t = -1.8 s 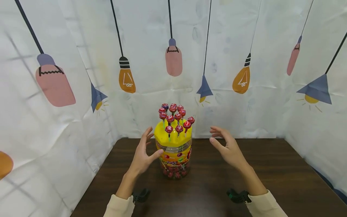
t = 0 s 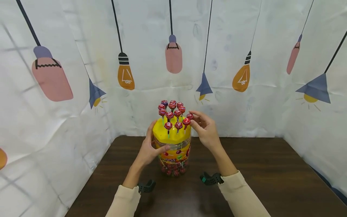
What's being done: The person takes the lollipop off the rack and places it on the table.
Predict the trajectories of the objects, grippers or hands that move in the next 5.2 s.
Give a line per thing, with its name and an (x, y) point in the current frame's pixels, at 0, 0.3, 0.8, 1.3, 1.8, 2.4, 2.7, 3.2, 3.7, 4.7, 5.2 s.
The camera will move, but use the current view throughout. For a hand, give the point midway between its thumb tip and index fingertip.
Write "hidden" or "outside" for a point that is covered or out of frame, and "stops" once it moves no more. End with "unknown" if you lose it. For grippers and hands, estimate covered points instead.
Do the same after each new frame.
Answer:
dark red lollipop with yellow stick: (190, 117) (194, 113) (204, 122) (214, 129) (216, 135) (214, 146) (214, 148) (213, 149) (213, 150) (210, 152) (210, 152)
right hand: (184, 117) (189, 113) (199, 122) (209, 130) (211, 135) (210, 147) (210, 148) (208, 150) (209, 150) (206, 137) (194, 128)

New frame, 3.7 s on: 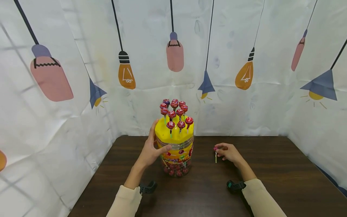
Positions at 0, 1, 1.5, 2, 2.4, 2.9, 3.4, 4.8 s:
bright red lollipop with white stick: (189, 121) (189, 121) (189, 121) (189, 121) (189, 121) (190, 118) (197, 113) (220, 146)
right hand: (211, 150) (209, 136) (197, 127) (185, 123) (183, 122) (184, 119) (191, 114) (216, 147)

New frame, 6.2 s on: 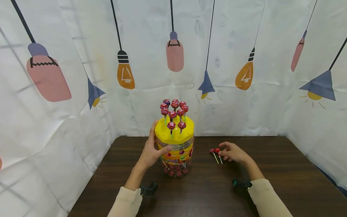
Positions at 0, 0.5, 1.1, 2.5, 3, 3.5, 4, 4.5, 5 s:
dark red lollipop with pale yellow stick: (182, 125) (182, 125) (182, 125) (180, 125) (187, 118) (197, 118) (207, 127) (216, 130) (220, 133)
right hand: (214, 150) (205, 136) (186, 130) (174, 128) (180, 120) (190, 121) (201, 130) (210, 131) (215, 135)

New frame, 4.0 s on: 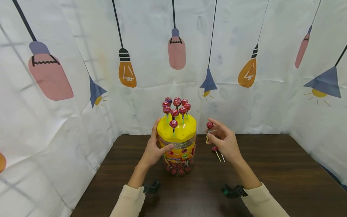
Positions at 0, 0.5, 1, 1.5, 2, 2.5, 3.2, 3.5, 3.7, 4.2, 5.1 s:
dark red lollipop with pale yellow stick: (210, 125) (218, 128) (223, 131) (227, 140) (227, 145) (225, 147) stops
right hand: (204, 128) (212, 130) (217, 133) (222, 142) (221, 148) (220, 149) (221, 146) (217, 137) (211, 135) (196, 131) (171, 126)

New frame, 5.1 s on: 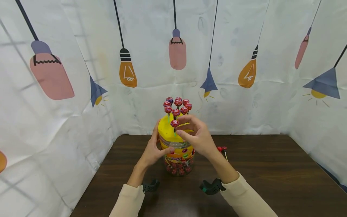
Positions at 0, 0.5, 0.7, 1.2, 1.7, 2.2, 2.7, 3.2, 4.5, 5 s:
dark red lollipop with green stick: (175, 124) (174, 124) (175, 124) (179, 118) (194, 123) (210, 128) (221, 128) (229, 129) (231, 147) (231, 148)
right hand: (172, 126) (168, 125) (168, 124) (174, 119) (191, 124) (205, 129) (216, 129) (224, 130) (227, 148) (226, 150)

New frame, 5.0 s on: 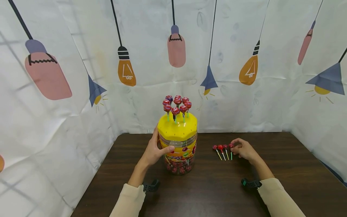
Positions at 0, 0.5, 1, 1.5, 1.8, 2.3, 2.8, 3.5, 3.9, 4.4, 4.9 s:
red lollipop with green stick: (188, 105) (188, 105) (188, 105) (188, 105) (188, 105) (188, 105) (188, 105) (196, 101) (205, 114) (213, 128) (221, 131)
right hand: (227, 148) (227, 149) (225, 136) (209, 128) (200, 116) (184, 106) (182, 106) (190, 103) (199, 116) (208, 129) (216, 133)

